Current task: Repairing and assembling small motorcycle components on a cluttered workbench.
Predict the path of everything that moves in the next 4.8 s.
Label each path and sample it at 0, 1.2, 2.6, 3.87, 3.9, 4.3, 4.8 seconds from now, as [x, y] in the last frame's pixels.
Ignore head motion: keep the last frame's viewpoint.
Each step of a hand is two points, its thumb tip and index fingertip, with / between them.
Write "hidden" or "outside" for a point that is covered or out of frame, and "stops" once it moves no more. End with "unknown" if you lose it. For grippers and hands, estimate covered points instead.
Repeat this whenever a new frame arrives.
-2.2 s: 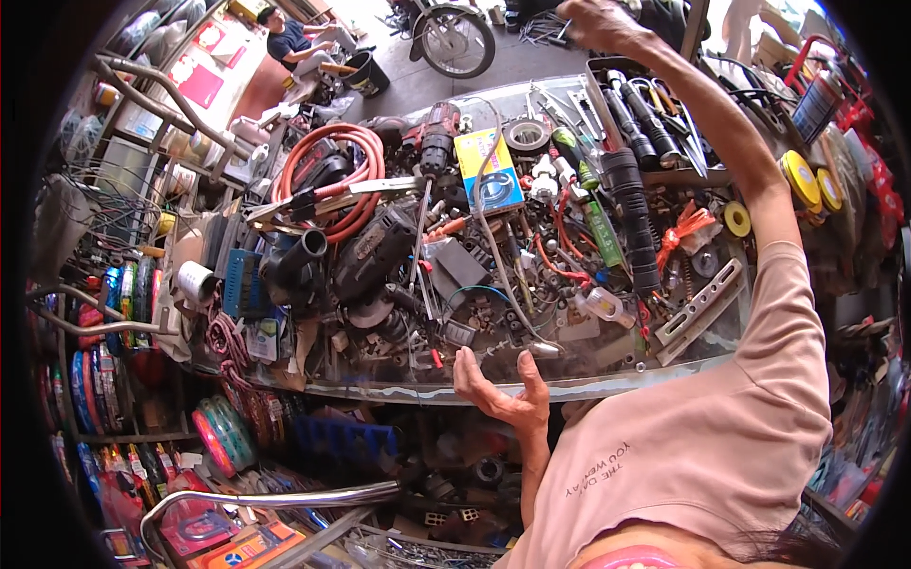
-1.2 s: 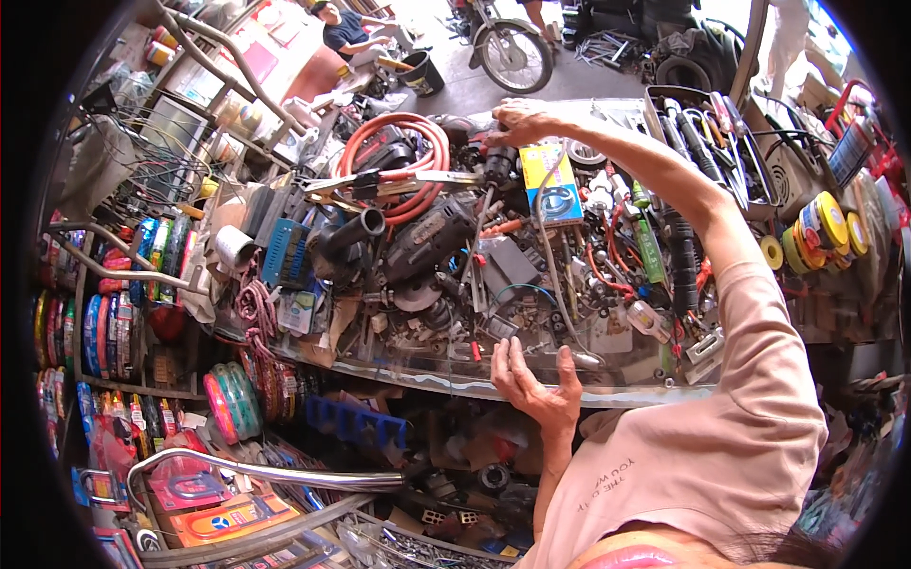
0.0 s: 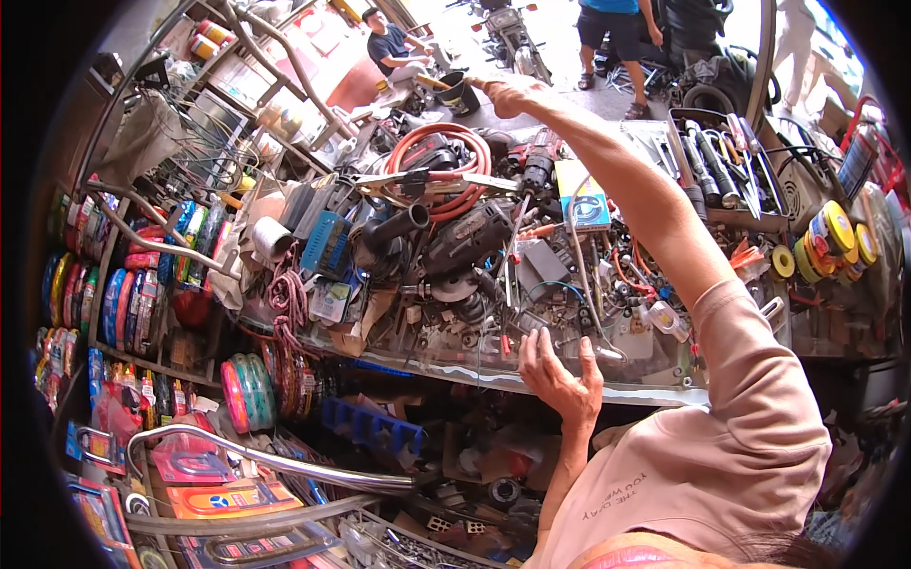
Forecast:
left hand: [582, 342]/[544, 332] [585, 339]/[547, 328] [468, 415]/[426, 425] [659, 367]/[588, 338] [655, 362]/[585, 337] [631, 340]/[569, 336] [620, 341]/[569, 338]
right hand: [507, 102]/[466, 75] [485, 137]/[458, 104] [466, 448]/[459, 425] [803, 335]/[808, 330] [798, 336]/[803, 330] [768, 359]/[778, 331] [744, 382]/[766, 345]

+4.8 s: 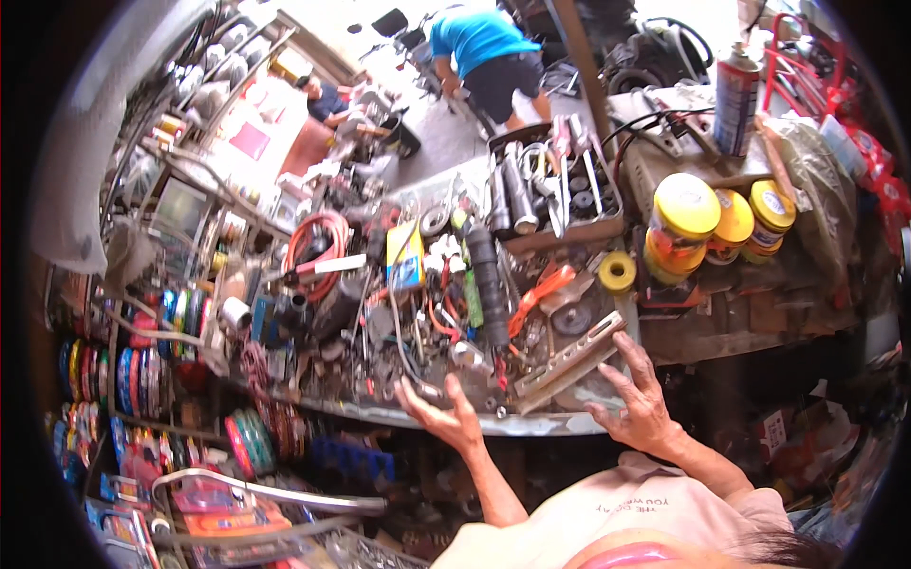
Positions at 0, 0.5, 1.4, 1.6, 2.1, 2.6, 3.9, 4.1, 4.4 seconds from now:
left hand: [447, 379]/[402, 382] [449, 379]/[404, 378] [437, 380]/[402, 380] [435, 388]/[401, 387] [435, 386]/[403, 385] [444, 385]/[407, 383] [455, 373]/[418, 367] [432, 382]/[381, 387] [421, 387]/[373, 402]
right hand: [590, 406]/[604, 368] [572, 411]/[591, 363] [579, 403]/[605, 343] [578, 412]/[602, 353] [582, 398]/[608, 341] [590, 394]/[610, 342] [620, 365]/[643, 325] stops

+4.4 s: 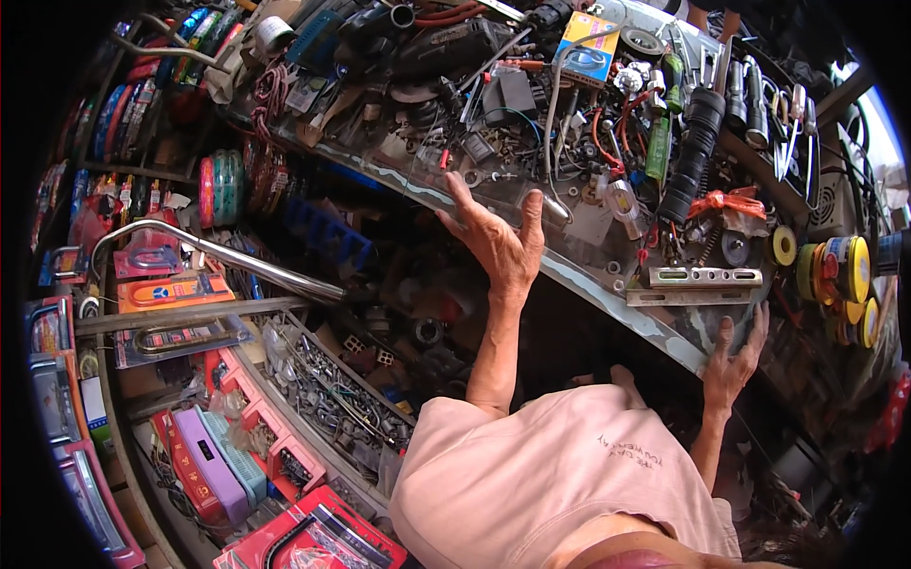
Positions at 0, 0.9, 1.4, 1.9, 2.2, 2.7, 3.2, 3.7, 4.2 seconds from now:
small metal fitting with threaded stem: [488, 178] [488, 178] [488, 178] [486, 188] [484, 195] [481, 208] [496, 272] [546, 242] hidden
left hand: [533, 193]/[447, 176] [464, 154]/[451, 162] [495, 196]/[481, 188] [499, 187]/[493, 176] [497, 184]/[502, 172] [478, 201]/[485, 202] [512, 283]/[492, 259] [545, 254]/[535, 235] [532, 149]/[517, 139]
right hand: [728, 320]/[759, 304] [725, 320]/[754, 301] [724, 320]/[753, 302] [724, 321]/[753, 303] [720, 319]/[751, 301] [733, 335]/[759, 310] [706, 340]/[714, 323] [686, 342]/[692, 333] [726, 328]/[725, 324]

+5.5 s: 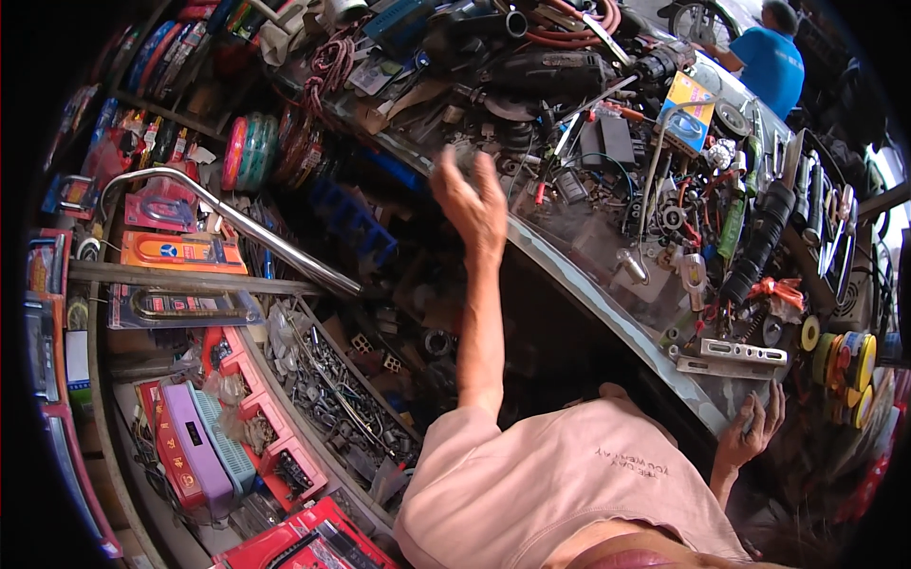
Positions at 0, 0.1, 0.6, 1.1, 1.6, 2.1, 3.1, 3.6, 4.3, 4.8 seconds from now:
left hand: [488, 155]/[445, 146] [443, 132]/[404, 132] [461, 119]/[410, 111] [472, 129]/[412, 113] [465, 124]/[401, 111] [465, 125]/[403, 112] [455, 126]/[404, 121] [456, 125]/[405, 120] [463, 126]/[415, 120] [435, 139]/[403, 125]
right hand: [754, 401]/[757, 393] [751, 402]/[755, 393] [754, 400]/[765, 388] [749, 405]/[771, 392] [748, 398]/[770, 385] [746, 396]/[768, 385] [742, 392]/[770, 380] stops

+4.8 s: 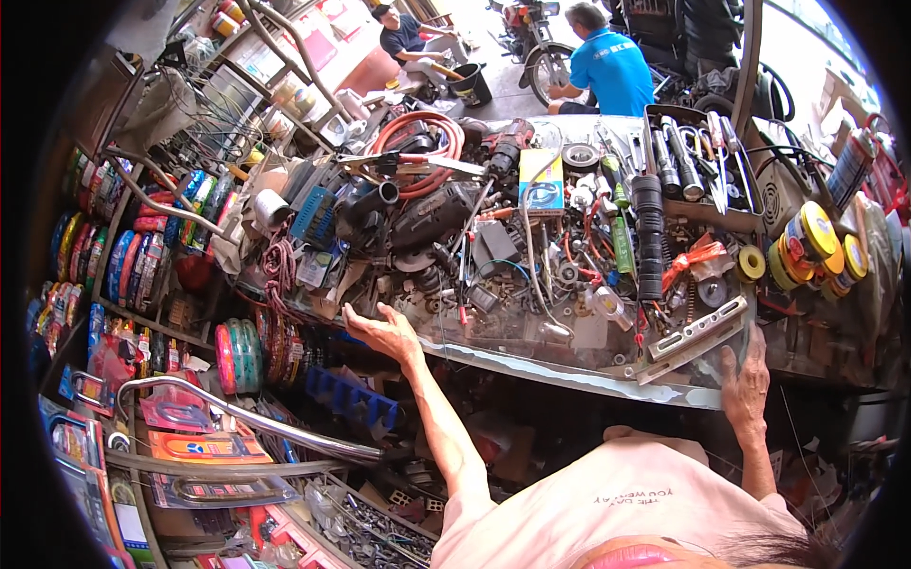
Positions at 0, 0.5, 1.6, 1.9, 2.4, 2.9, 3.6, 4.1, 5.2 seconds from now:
left hand: [378, 306]/[349, 305] [376, 304]/[343, 307] [378, 302]/[347, 305] [380, 304]/[349, 305] [380, 306]/[350, 305] [378, 304]/[350, 305] [548, 246]/[530, 223] [669, 370]/[659, 350] [673, 356]/[665, 337]

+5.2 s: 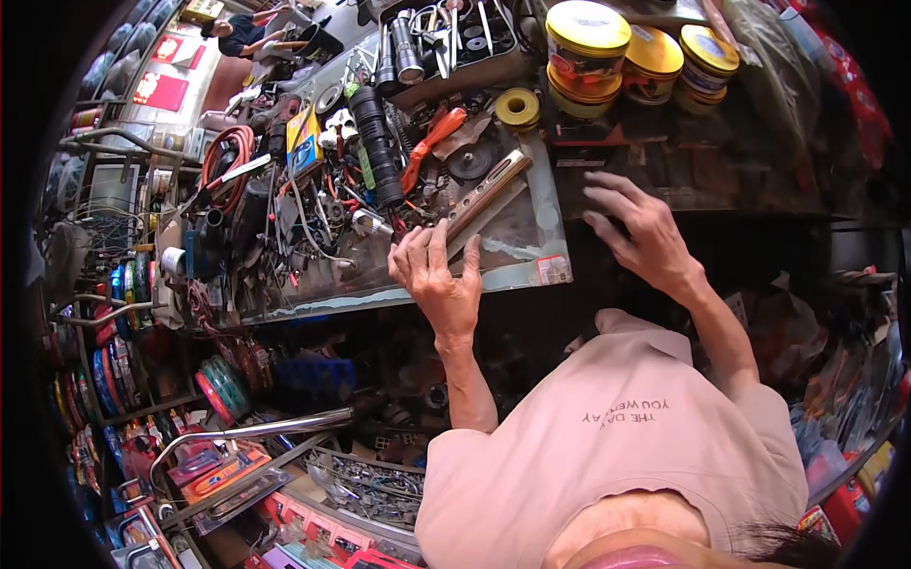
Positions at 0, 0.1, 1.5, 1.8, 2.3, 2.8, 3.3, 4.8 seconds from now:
slotted metal bracket: [484, 195] [480, 197] [483, 214] [472, 215] [474, 218] [480, 215] [471, 223] [498, 212]
small silver nut: hidden hidden [393, 262] [394, 262] [377, 262] [363, 272] [418, 340] [389, 277]
left hand: [474, 240]/[448, 226] [466, 252]/[446, 247] [407, 267]/[391, 255] [408, 268]/[392, 259] [380, 262]/[371, 254] [360, 282]/[353, 271] [415, 349]/[411, 333] [390, 283]/[407, 254]
right hand: [595, 224]/[596, 196] [555, 195]/[549, 164] [542, 195]/[522, 177] [533, 218]/[516, 196] [545, 239]/[528, 222] [536, 268]/[527, 256] [543, 239]/[527, 229] [423, 241]/[425, 233]

